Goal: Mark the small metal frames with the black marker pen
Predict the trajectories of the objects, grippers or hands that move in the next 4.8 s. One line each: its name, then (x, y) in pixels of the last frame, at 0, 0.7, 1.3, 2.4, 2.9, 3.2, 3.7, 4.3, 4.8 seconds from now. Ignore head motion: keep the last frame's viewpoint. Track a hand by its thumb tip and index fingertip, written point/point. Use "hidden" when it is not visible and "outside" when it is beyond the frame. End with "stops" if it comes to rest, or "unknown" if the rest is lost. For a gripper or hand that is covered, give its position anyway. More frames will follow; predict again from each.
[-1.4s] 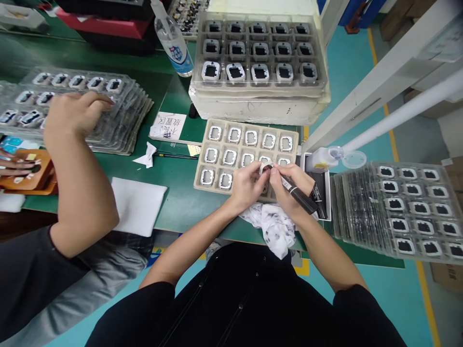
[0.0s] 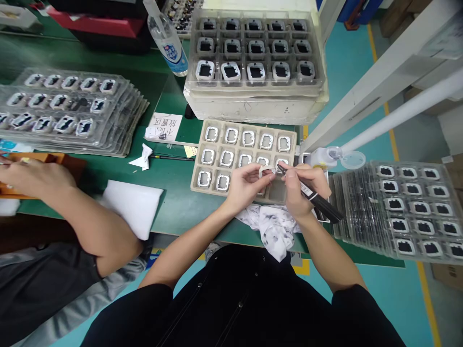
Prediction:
black marker pen: (311, 195) (318, 197) (320, 196) (322, 194) (319, 190) (317, 188) (316, 188) (320, 196) (318, 195)
small metal frame: (266, 174) (270, 176) (273, 178) (274, 196) (275, 195) (273, 198) (271, 183) (286, 186) (284, 183)
left hand: (281, 177)/(271, 177) (281, 182)/(273, 178) (282, 185)/(274, 182) (280, 188)/(277, 188) (280, 196)/(281, 189) (282, 198)/(281, 188) (279, 190)/(277, 186) (282, 202)/(277, 195) (284, 201)/(278, 192)
right hand: (288, 172)/(291, 175) (299, 172)/(301, 175) (303, 170)/(305, 175) (300, 162)/(300, 175) unknown

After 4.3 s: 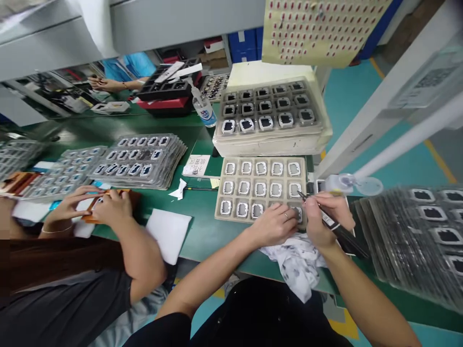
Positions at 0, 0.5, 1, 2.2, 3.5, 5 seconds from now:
black marker pen: (333, 224) (331, 223) (333, 223) (321, 229) (302, 225) (299, 225)
small metal frame: (229, 188) (229, 188) (227, 185) (249, 190) (272, 201) (272, 201)
left hand: (299, 230)/(294, 223) (301, 229)/(295, 219) (229, 183)/(226, 178) (262, 188)/(251, 184) (277, 202)/(277, 202) (276, 201)/(275, 204)
right hand: (308, 200)/(311, 200) (307, 199)/(311, 200) (307, 198)/(311, 199) (296, 206)/(300, 206) (280, 206)/(279, 207) (278, 205)/(276, 207)

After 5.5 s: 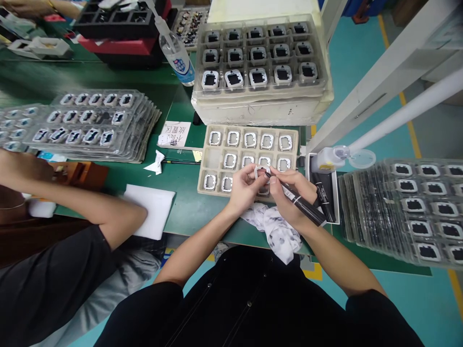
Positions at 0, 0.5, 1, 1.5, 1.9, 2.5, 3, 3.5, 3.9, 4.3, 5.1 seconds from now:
small metal frame: (263, 173) (264, 174) (264, 174) (264, 176) (263, 173) (253, 164) (209, 156) (210, 158) stops
small metal frame: (230, 161) (230, 161) (230, 161) (230, 161) (230, 161) (230, 161) (230, 161) (230, 161) (229, 155) (262, 172) (264, 175)
left hand: (274, 174)/(265, 176) (271, 174)/(268, 175) (269, 175)/(269, 174) (270, 175)/(269, 176) (276, 173)/(272, 171) (261, 165)/(252, 159) (213, 155)/(208, 151) (233, 162)/(227, 157) (237, 154)/(230, 155) (272, 171)/(266, 169) (273, 173)/(267, 180)

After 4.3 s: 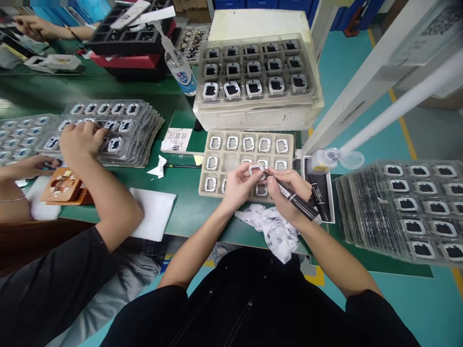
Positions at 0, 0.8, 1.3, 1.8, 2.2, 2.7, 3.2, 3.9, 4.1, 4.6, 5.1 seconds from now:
left hand: (268, 171)/(262, 170) (268, 174)/(264, 181) (265, 176)/(262, 184) (264, 176)/(262, 183) (270, 175)/(264, 180) stops

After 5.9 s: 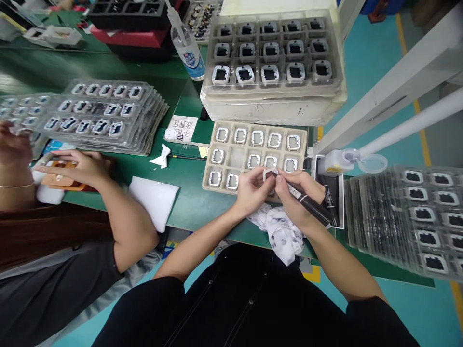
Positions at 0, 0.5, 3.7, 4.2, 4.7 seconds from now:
black marker pen: (304, 200) (311, 204) hidden hidden (328, 191)
small metal frame: (254, 161) (254, 161) hidden hidden (284, 159)

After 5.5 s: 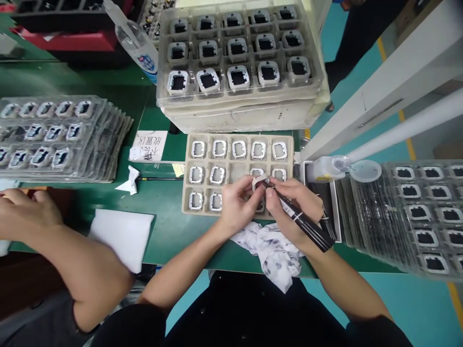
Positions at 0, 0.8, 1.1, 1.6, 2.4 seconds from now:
left hand: (267, 185)/(265, 188) (264, 188)/(265, 189) (264, 186)/(264, 192) (264, 187)/(264, 191) (276, 188)/(265, 186)

